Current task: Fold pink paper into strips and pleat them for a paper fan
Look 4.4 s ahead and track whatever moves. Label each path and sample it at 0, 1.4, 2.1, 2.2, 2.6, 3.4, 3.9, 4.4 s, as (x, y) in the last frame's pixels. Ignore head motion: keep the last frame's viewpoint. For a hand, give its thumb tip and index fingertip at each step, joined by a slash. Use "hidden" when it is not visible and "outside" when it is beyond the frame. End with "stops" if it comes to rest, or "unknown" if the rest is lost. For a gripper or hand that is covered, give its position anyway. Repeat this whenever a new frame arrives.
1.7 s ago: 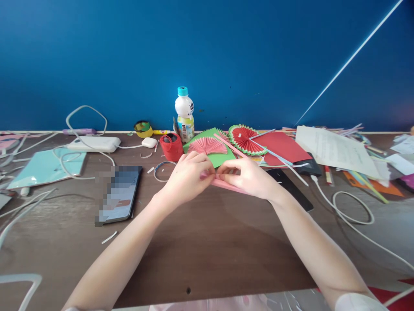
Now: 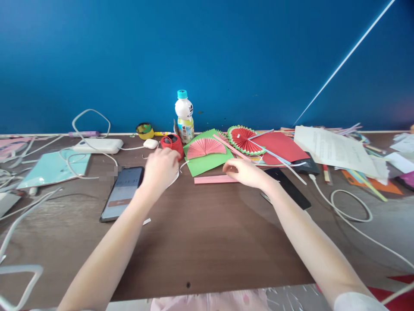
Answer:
pink paper strip: (220, 179) (218, 185) (218, 186) (218, 186) (218, 187) (216, 185) (213, 185) (213, 187)
left hand: (177, 161)/(180, 162) (208, 192)/(207, 194) (210, 197)/(208, 197) (209, 197)/(208, 198) (211, 198)/(209, 198) (203, 192)/(203, 198) (201, 192)/(200, 196) (203, 195)/(203, 197)
right hand: (230, 173)/(225, 174) (230, 191)/(230, 191) (231, 194)/(231, 194) (231, 194)/(231, 194) (230, 196)/(231, 196) (225, 192)/(225, 196) (223, 192)/(225, 195) (222, 195)/(224, 196)

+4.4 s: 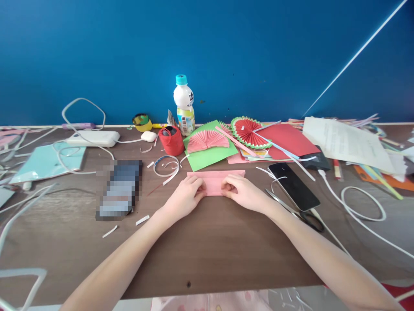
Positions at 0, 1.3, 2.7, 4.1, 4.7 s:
left hand: (203, 191)/(203, 193) (205, 202)/(201, 203) (203, 197)/(203, 201) (202, 191)/(202, 195) (201, 190)/(199, 193)
right hand: (224, 191)/(226, 193) (225, 202)/(228, 203) (225, 197)/(229, 198) (225, 190)/(227, 191) (224, 185)/(227, 188)

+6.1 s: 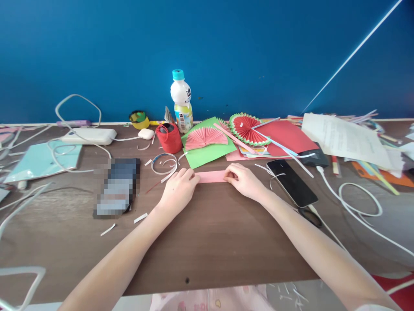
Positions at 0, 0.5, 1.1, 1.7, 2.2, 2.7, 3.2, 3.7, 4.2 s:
pink paper strip: (212, 177) (210, 176) (211, 177) (211, 178) (210, 176) (213, 175) (212, 177) (218, 175) (215, 163)
left hand: (194, 182)/(194, 185) (191, 179)/(192, 183) (193, 178)/(191, 183) (193, 178)/(192, 183) (192, 176)/(193, 179) (192, 185)/(206, 175) (187, 189)/(200, 176) (206, 180)/(204, 177) (212, 159)/(211, 173)
right hand: (226, 178)/(227, 180) (227, 178)/(227, 181) (227, 178)/(230, 180) (227, 175)/(231, 177) (225, 173)/(232, 175) (226, 173)/(224, 176) (236, 181)/(223, 177) (234, 171)/(232, 175) (235, 149)/(219, 161)

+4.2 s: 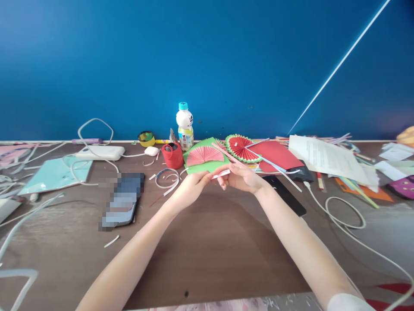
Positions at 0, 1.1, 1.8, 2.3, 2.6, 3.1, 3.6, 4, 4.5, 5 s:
pink paper strip: (213, 176) (189, 185) (223, 195) stops
piece of white tape: hidden hidden hidden (193, 166) (204, 169) (210, 165) (210, 171) (211, 170) (239, 136) (220, 131)
left hand: (211, 174)/(211, 187) (210, 183)/(210, 190) (166, 185)/(166, 186) (191, 174)/(187, 175) (203, 178)/(208, 173) (208, 178)/(212, 168) (200, 176)/(205, 184) (200, 175)/(203, 184) (178, 167)/(178, 177) (192, 167)/(194, 165)
right hand: (229, 166)/(217, 175) (216, 182)/(215, 181) (233, 175)/(231, 177) (211, 173)/(203, 162) (207, 174)/(204, 164) (212, 171)/(215, 171) (220, 163)/(225, 165) (224, 165)/(229, 166) (256, 148)/(264, 147) (223, 157)/(219, 141)

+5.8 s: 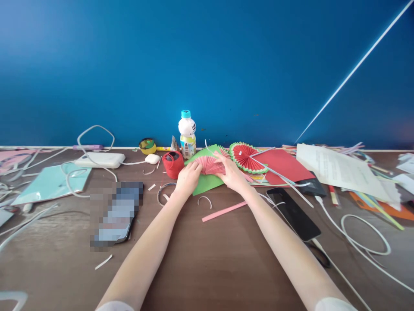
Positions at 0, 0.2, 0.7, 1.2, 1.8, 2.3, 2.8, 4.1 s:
pink pleated paper fan: (209, 165) (208, 165) (211, 162) (205, 166) (205, 181) (207, 190) (205, 200) (202, 202)
piece of white tape: (208, 147) (208, 145) (226, 137) (215, 140) (228, 160) (220, 164) (217, 167) (211, 170)
left hand: (197, 171)/(202, 172) (196, 173)/(202, 171) (202, 163)/(207, 159) (202, 154)/(206, 154) (210, 166)/(214, 162) (210, 171)/(217, 163) (209, 171)/(216, 164) (209, 172)/(212, 168)
right hand: (218, 171)/(213, 153) (216, 173)/(212, 154) (220, 159)/(232, 141) (212, 160)/(225, 144) (227, 164)/(241, 144) (218, 179)/(224, 152) (214, 186)/(220, 152) (210, 186)/(212, 157)

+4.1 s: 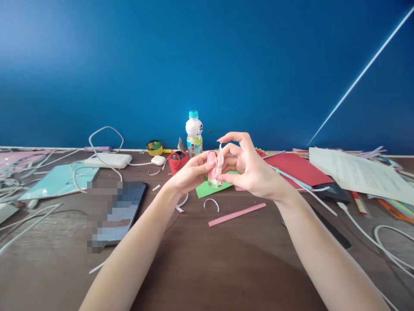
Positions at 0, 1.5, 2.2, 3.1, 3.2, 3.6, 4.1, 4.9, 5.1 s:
pink pleated paper fan: (213, 170) (212, 168) (211, 165) (214, 173) (214, 173) (214, 171) (214, 173) (220, 177) (220, 176)
piece of white tape: (220, 159) (217, 158) (218, 157) (217, 162) (217, 162) (216, 162) (217, 165) (222, 175) (222, 175)
left hand: (218, 164)/(220, 161) (215, 160)/(219, 159) (213, 157)/(220, 154) (220, 166)/(228, 161) (220, 166)/(226, 161) (217, 164)/(220, 163) (223, 178)/(226, 167) (226, 200)/(226, 181) (224, 197)/(231, 174)
right hand: (218, 177)/(221, 144) (217, 177)/(215, 145) (218, 174)/(215, 143) (220, 172)/(218, 148) (220, 173)/(218, 149) (217, 182)/(218, 148) (218, 181)/(219, 151) (225, 159)/(226, 162) (227, 159)/(226, 162)

